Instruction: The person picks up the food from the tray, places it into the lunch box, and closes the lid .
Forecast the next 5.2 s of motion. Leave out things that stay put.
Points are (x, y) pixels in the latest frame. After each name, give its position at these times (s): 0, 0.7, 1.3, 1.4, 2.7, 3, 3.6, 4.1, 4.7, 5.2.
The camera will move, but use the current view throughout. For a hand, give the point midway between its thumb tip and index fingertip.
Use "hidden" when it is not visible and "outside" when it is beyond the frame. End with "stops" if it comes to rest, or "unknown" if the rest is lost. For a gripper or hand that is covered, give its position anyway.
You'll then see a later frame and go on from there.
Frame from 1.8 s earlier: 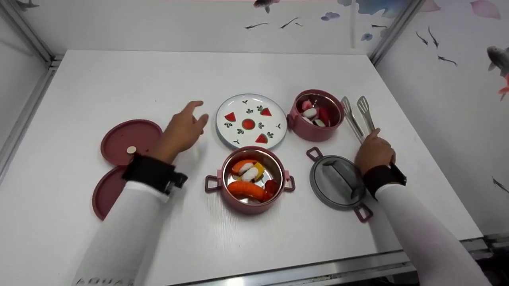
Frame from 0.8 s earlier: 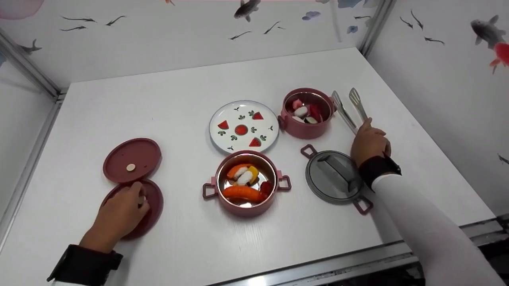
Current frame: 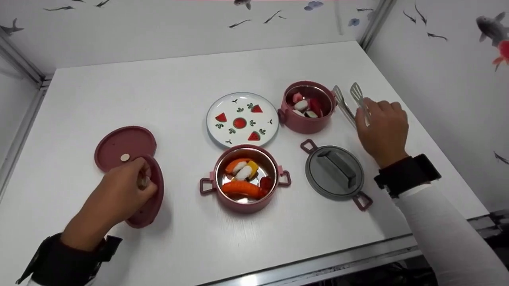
maroon inner lid with white valve: (146, 191) (235, 167) (249, 152) (249, 151) (233, 167) (233, 169) (226, 164) (233, 170) stops
left hand: (152, 183) (245, 164) (231, 133) (229, 134) (238, 154) (246, 153) (244, 152) (218, 133) (100, 146) (99, 151)
right hand: (364, 107) (249, 151) (274, 136) (275, 134) (260, 149) (250, 150) stops

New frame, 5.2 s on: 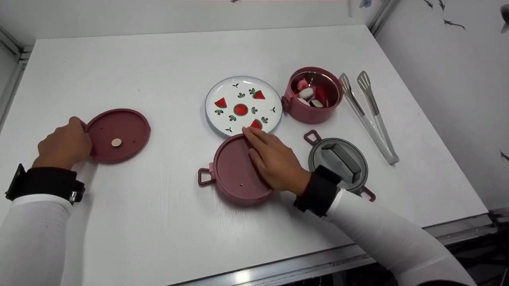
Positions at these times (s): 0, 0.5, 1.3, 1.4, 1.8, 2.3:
maroon inner lid with white valve: (117, 136) (161, 131) (232, 152) (237, 153) (251, 154) (285, 143)
left hand: (89, 135) (138, 120) (213, 130) (218, 131) (233, 130) (267, 118)
right hand: (250, 140) (251, 139) (273, 125) (290, 114) (338, 86) (340, 87)

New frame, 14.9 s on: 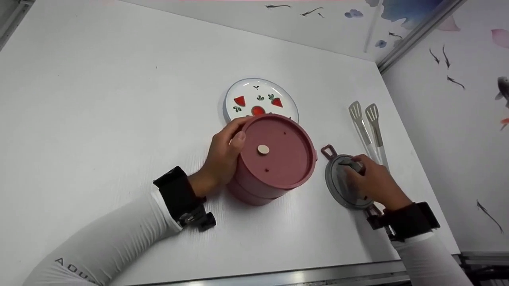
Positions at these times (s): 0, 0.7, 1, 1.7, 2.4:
clear gray lid with handle and clasps: (350, 182) (344, 152) (307, 149) (278, 151) (283, 148)
left hand: (255, 127) (249, 123) (250, 125) (250, 124) (242, 119)
right hand: (348, 167) (344, 133) (295, 131) (261, 134) (283, 122)

